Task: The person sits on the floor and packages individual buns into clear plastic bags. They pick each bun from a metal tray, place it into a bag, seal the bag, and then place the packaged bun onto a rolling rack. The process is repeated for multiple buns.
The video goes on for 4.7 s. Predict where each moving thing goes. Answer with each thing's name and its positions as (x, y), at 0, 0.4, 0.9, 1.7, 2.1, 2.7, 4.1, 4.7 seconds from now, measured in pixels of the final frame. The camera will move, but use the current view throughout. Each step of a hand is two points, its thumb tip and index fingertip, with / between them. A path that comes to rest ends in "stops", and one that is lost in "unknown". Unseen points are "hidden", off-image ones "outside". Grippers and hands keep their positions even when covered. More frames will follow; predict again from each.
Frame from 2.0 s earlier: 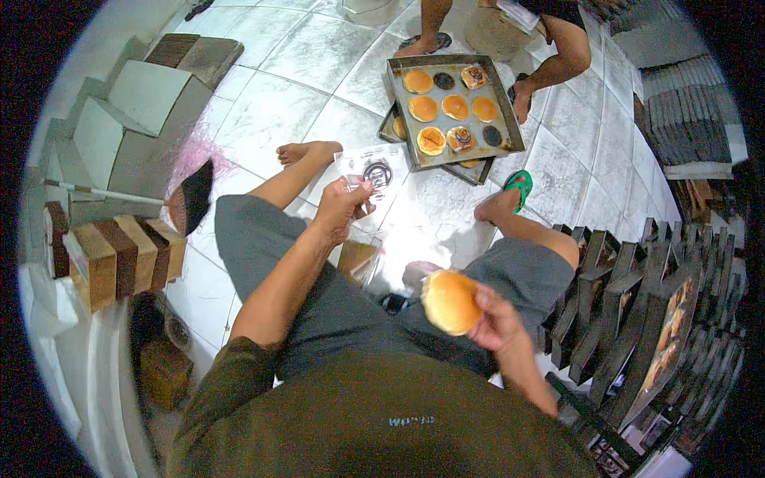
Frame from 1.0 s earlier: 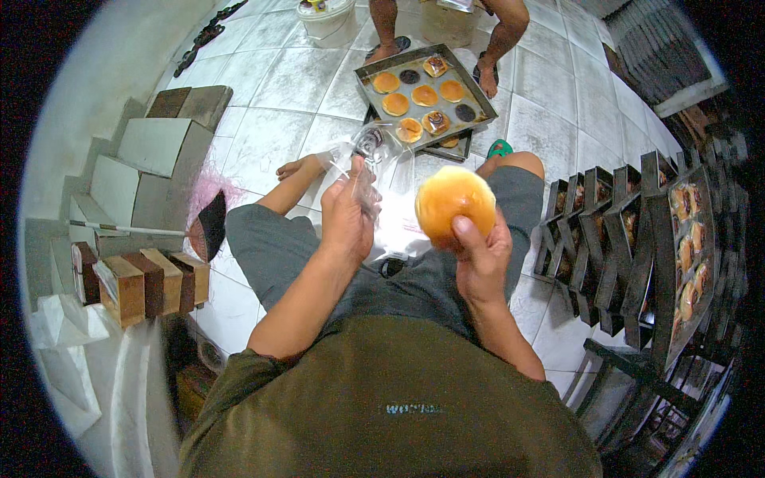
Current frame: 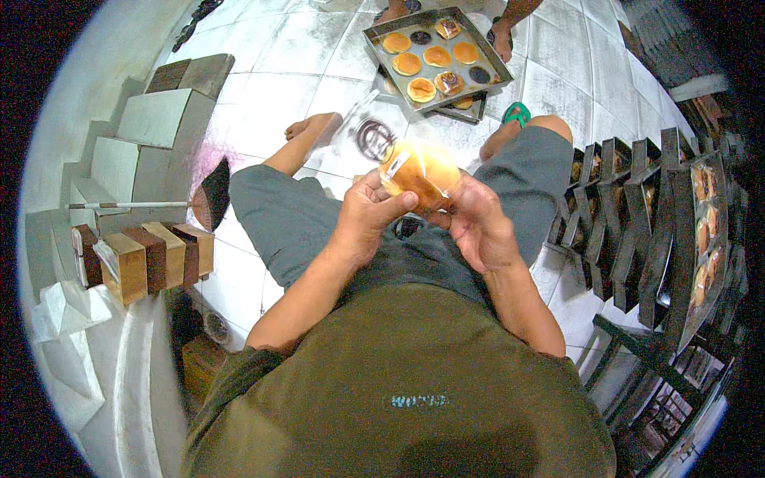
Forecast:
round golden bun: (420, 174) (403, 168) (447, 157) (434, 190) (442, 176) (436, 169) (538, 224) (483, 216)
clear plastic bag with logo: (390, 149) (396, 149) (444, 166) (425, 201) (437, 197) (439, 198) (537, 217) (484, 215)
left hand: (413, 195)/(410, 176) (339, 162)/(380, 153) (409, 203)/(411, 217) (377, 154)/(435, 183) (374, 120)/(472, 131) (398, 122)/(450, 145) (466, 165)/(502, 196) (484, 158)/(477, 167)
right hand: (447, 189)/(432, 167) (373, 230)/(371, 180) (441, 172)/(444, 169) (440, 214)/(447, 192) (481, 170)/(495, 144) (464, 354)/(477, 335) (534, 254)/(541, 224) (551, 189)/(548, 198)

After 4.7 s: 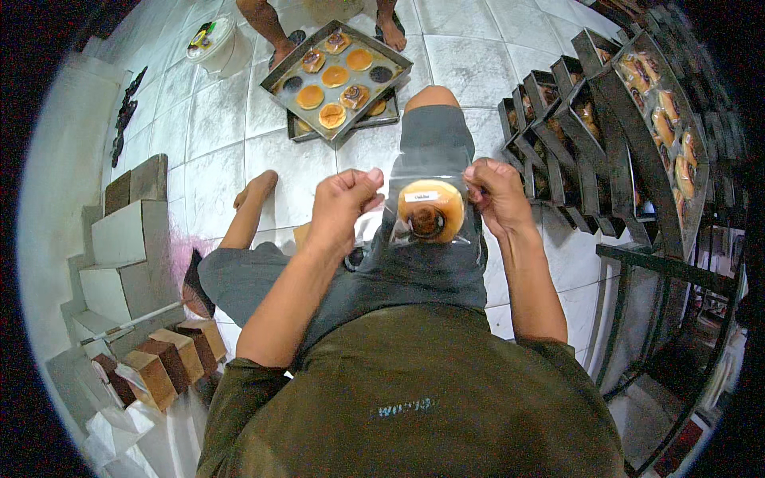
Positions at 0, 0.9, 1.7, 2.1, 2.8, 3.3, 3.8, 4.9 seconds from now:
round golden bun: (430, 210) (425, 210) (384, 73) stops
clear plastic bag with logo: (430, 209) (421, 210) (384, 73) stops
cracked golden bun: (332, 116) (332, 116) (332, 116) (339, 117) (280, 208) (226, 280) (203, 308) (185, 310)
left hand: (380, 171)/(379, 181) (389, 235)/(386, 225) (297, 229)/(291, 227) (304, 219)/(297, 217) (256, 194)/(287, 192) (199, 294)/(210, 290) (201, 326)/(206, 312) (337, 250)/(336, 237)
right hand: (462, 166)/(464, 176) (401, 232)/(407, 202) (337, 126)/(339, 113) (334, 122)/(336, 110) (280, 215)/(273, 207) (325, 207)/(326, 207) (378, 179)/(379, 183) (360, 208)/(359, 192)

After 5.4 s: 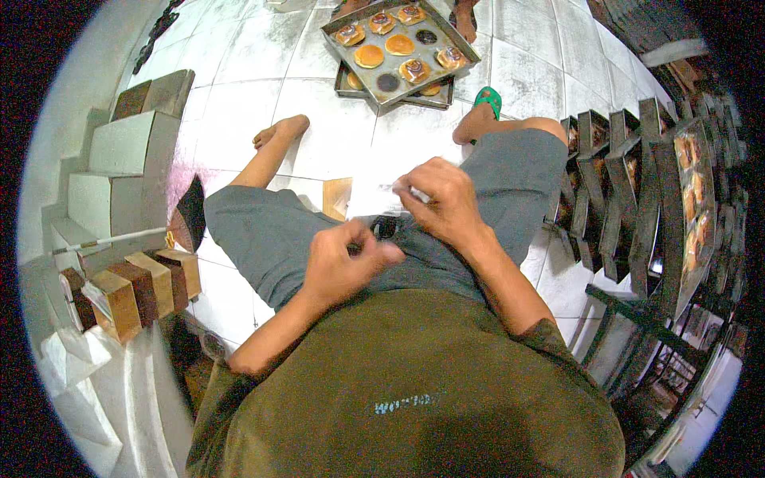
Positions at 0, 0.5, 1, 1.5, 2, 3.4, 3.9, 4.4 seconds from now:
round golden bun: (368, 56) (368, 56) (374, 60) (374, 82) (382, 131) (394, 164) (420, 178) (419, 161)
clear plastic bag with logo: (385, 197) (304, 138) (349, 159) (332, 132) (335, 111) (393, 160) (419, 194) (423, 185)
left hand: (381, 229)/(378, 231) (302, 131)/(303, 136) (333, 145)/(331, 151) (308, 123)/(314, 138) (295, 120)/(324, 126) (375, 200)/(385, 213) (370, 135)/(444, 148) (364, 129)/(436, 138)
right hand: (401, 202)/(402, 190) (398, 104)/(394, 102) (375, 48)/(380, 55) (366, 68)/(370, 73) (370, 159)/(385, 118) (406, 168)/(410, 157) (433, 188)/(457, 129) (401, 259)/(411, 244)

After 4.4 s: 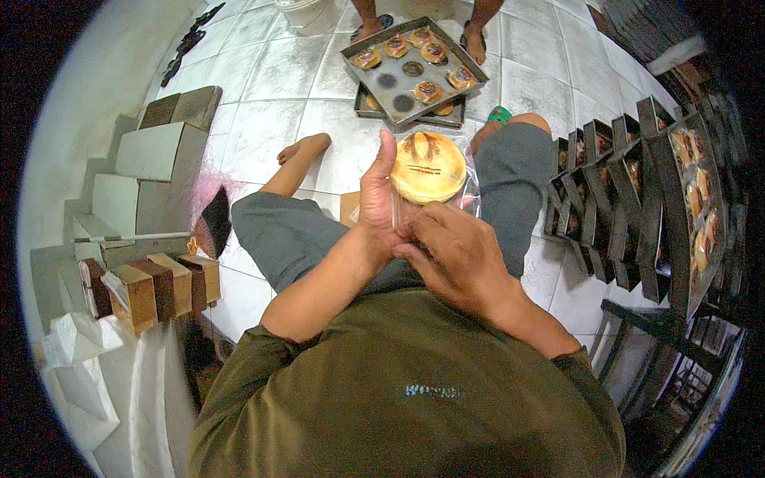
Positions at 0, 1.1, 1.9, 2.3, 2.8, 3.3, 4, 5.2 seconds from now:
round golden bun: (461, 78) (461, 78) (461, 78) (461, 78) (461, 78) (466, 64) (735, 181) (443, 411)
clear plastic bag with logo: (461, 78) (461, 78) (461, 78) (461, 78) (461, 78) (466, 64) (735, 181) (443, 411)
round golden bun: (428, 168) (479, 216) (475, 237) (465, 202) (400, 100) (422, 94) (639, 205) hidden
clear plastic bag with logo: (433, 191) (480, 208) (475, 232) (460, 202) (400, 100) (422, 94) (642, 207) hidden
square metal baking tray: (414, 69) (414, 69) (414, 69) (414, 69) (414, 69) (414, 70) (644, 99) (438, 369)
bun in printed clear wrapper: (367, 57) (367, 57) (367, 57) (367, 57) (367, 57) (357, 52) outside (496, 367)
left hand: (375, 134)/(439, 143) (473, 168)/(469, 176) (442, 235)/(433, 237) (434, 200)/(429, 189) (352, 175)/(348, 174) (354, 175)/(352, 183) (346, 178)/(343, 186) (351, 180)/(338, 179)
right hand: (407, 248)/(415, 234) (517, 186)/(513, 192) (503, 254)/(505, 254) (461, 200)/(472, 171) (413, 114)/(425, 129) (442, 106)/(444, 106) (686, 302)/(688, 256) (459, 349)/(458, 357)

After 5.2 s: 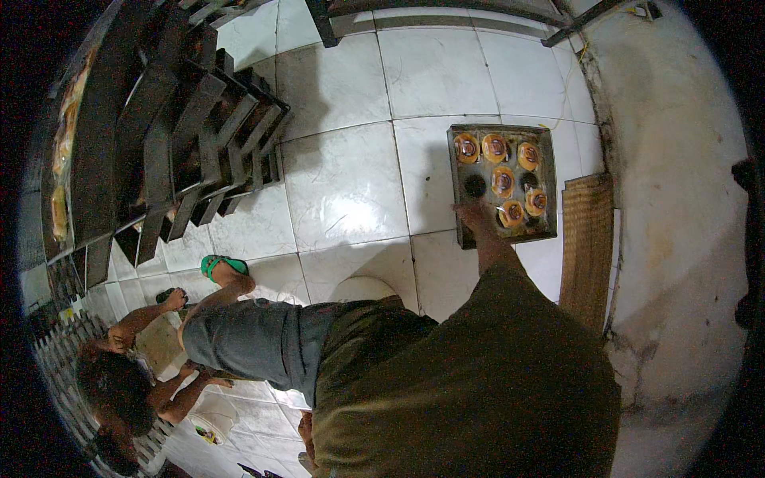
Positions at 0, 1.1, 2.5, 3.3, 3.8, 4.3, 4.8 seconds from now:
round golden bun: hidden (168, 117) (181, 32) hidden hidden hidden hidden
clear plastic bag with logo: hidden (167, 113) (181, 32) hidden hidden hidden hidden
clear plastic bag with logo: hidden hidden hidden hidden (286, 399) (284, 437) (276, 423)
metal tray of wrapped buns: (69, 143) (69, 143) (108, 98) (66, 150) stops
left hand: (309, 401)/(314, 406) (319, 418)/(314, 417) (313, 410)/(317, 407) (298, 410)/(292, 408) (312, 391)/(301, 389) (283, 439)/(287, 428) (278, 429)/(279, 425)
right hand: (453, 208)/(465, 200) (428, 153)/(439, 145) (176, 59)/(186, 11) (64, 229)/(58, 211) (282, 401)/(268, 393) (275, 428)/(271, 429) (219, 342)/(222, 334)

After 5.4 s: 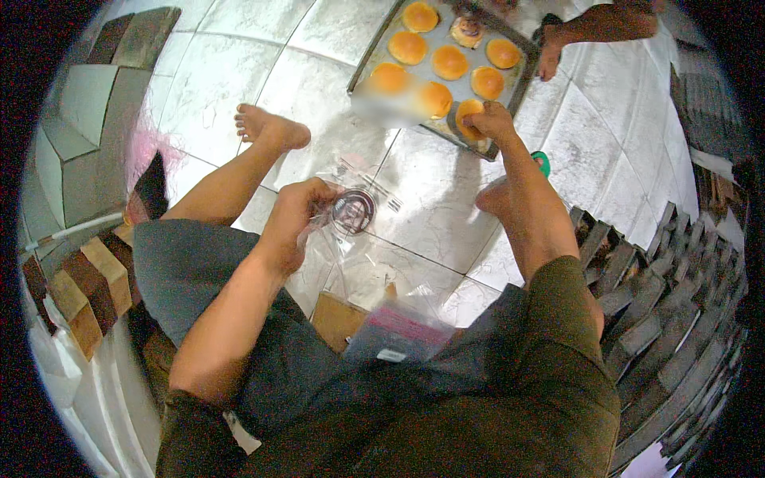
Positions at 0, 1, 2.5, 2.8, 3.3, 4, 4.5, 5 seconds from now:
round golden bun: (471, 119) (458, 403) (470, 425) (438, 410) outside (474, 450) (387, 405) (434, 436)
clear plastic bag with logo: (349, 213) (310, 287) (359, 326) (367, 321) (381, 365) (432, 444) (394, 395) (422, 427)
left hand: (326, 189)/(339, 198) (311, 273)/(327, 279) (342, 317)/(352, 315) (345, 309)/(351, 307) (335, 342)/(361, 370) (436, 449)/(434, 378) (334, 342)/(397, 332) (374, 420)/(387, 405)
right hand: (465, 119)/(477, 115) (451, 411)/(453, 377) (473, 429)/(482, 397) (440, 408)/(447, 382) outside (474, 475)/(489, 440) (381, 448)/(415, 418) (458, 421)/(464, 407)

